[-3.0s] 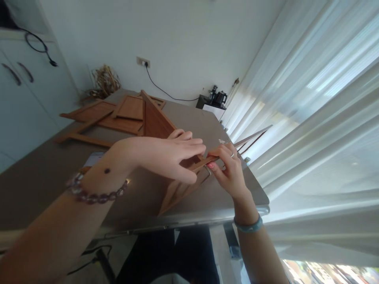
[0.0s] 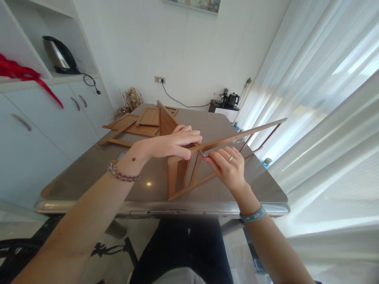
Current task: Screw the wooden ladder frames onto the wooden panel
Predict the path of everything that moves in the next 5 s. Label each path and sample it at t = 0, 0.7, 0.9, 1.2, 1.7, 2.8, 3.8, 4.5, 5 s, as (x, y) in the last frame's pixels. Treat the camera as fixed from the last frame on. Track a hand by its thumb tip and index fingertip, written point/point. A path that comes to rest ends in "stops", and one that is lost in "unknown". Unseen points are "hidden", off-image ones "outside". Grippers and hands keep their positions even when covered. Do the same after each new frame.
solid wooden panel: (169, 128) (168, 127) (167, 126) (168, 127) (175, 127) (181, 127) (185, 126) (184, 125) (178, 123)
metal hex key: (203, 155) (195, 161) (201, 155) (203, 156) (202, 156) stops
right hand: (205, 157)/(211, 163) (202, 152)/(186, 165) (200, 157)/(191, 171) (204, 159)/(204, 166) (205, 157)/(205, 158) (199, 163)/(196, 164) (197, 157)/(192, 176) (202, 163)/(196, 169) (208, 167)/(199, 159)

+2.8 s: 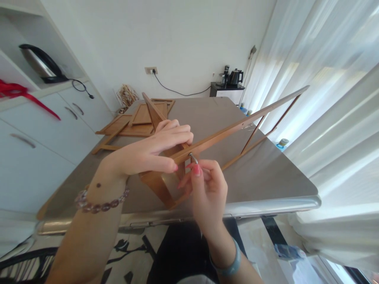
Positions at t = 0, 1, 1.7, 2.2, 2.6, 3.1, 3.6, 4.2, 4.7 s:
solid wooden panel: (159, 125) (165, 121) (164, 121) (155, 119) (149, 120) (142, 122) (140, 124) (137, 124) (140, 126)
wooden ladder frame: (228, 142) (229, 142) (228, 141) (227, 140) (221, 140) (214, 140) (208, 145) (208, 146) (209, 148)
metal hex key: (194, 160) (191, 159) (192, 161) (193, 159) (182, 174) (200, 153) (203, 157) (188, 164) (194, 165)
right hand: (193, 170)/(189, 172) (188, 163)/(186, 188) (196, 170)/(189, 180) (205, 173)/(190, 166) (201, 168)/(187, 163) (194, 157)/(210, 173) (194, 154)/(201, 169) (191, 155)/(191, 193) (213, 162)/(212, 158)

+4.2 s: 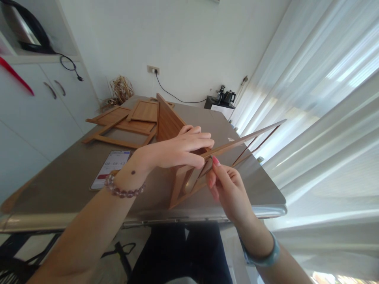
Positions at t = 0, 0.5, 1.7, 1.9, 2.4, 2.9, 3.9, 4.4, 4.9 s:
metal hex key: (209, 166) (212, 167) (214, 161) (216, 161) (219, 160) (221, 163) (206, 172) (206, 170) (225, 162)
right hand: (215, 159)/(209, 190) (228, 167)/(226, 164) (220, 154)/(212, 172) (219, 155)/(214, 177) (220, 156)/(218, 178) (232, 164)/(251, 149) (215, 163)/(208, 189) (217, 162)/(224, 170) (221, 158)/(212, 186)

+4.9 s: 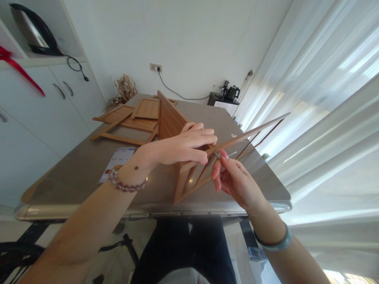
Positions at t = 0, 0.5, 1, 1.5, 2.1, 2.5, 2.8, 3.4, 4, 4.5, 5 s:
metal hex key: (226, 155) (219, 157) (210, 165) (211, 167) (227, 146) (223, 158) (227, 155) (212, 160) (210, 167) (212, 160) (216, 158)
right hand: (222, 151)/(213, 179) (226, 154)/(227, 160) (216, 155)/(213, 171) (222, 160)/(218, 170) (220, 156)/(224, 172) (225, 156)/(216, 188) (227, 173)/(231, 173) (216, 156)/(208, 175) (218, 166)/(218, 162) (219, 158)/(219, 162) (221, 153)/(223, 175)

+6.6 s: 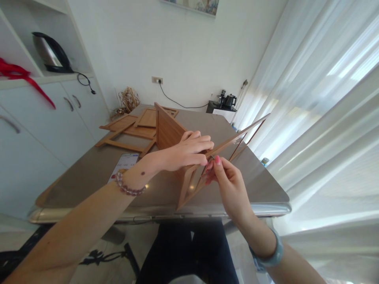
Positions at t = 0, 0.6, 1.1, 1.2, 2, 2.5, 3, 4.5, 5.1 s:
metal hex key: (212, 160) (205, 170) (204, 164) (204, 162) (214, 162) (213, 158) (214, 159) (232, 134) (221, 135)
right hand: (215, 158)/(209, 172) (211, 163)/(213, 162) (215, 161)/(214, 164) (214, 160)/(215, 165) (219, 154)/(213, 174) (213, 158)/(213, 174) (215, 156)/(216, 158) (249, 128)/(234, 135) (235, 129)/(222, 134)

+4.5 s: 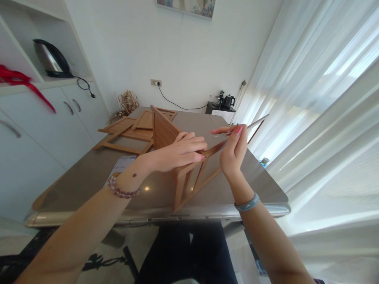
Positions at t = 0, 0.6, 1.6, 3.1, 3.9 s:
solid wooden panel: (165, 133) (165, 132) (178, 147) stops
wooden ladder frame: (216, 155) (214, 156) (216, 157) (220, 165) (220, 165)
metal hex key: (224, 135) (214, 136) (227, 138) hidden hidden
left hand: (204, 156)/(195, 159) (201, 161)/(199, 160) (174, 158)/(172, 131) (160, 144)/(167, 133) (156, 148)/(157, 144)
right hand: (240, 128)/(226, 135) (228, 129)/(216, 135) (244, 133)/(226, 139) (203, 153)/(198, 157) unknown

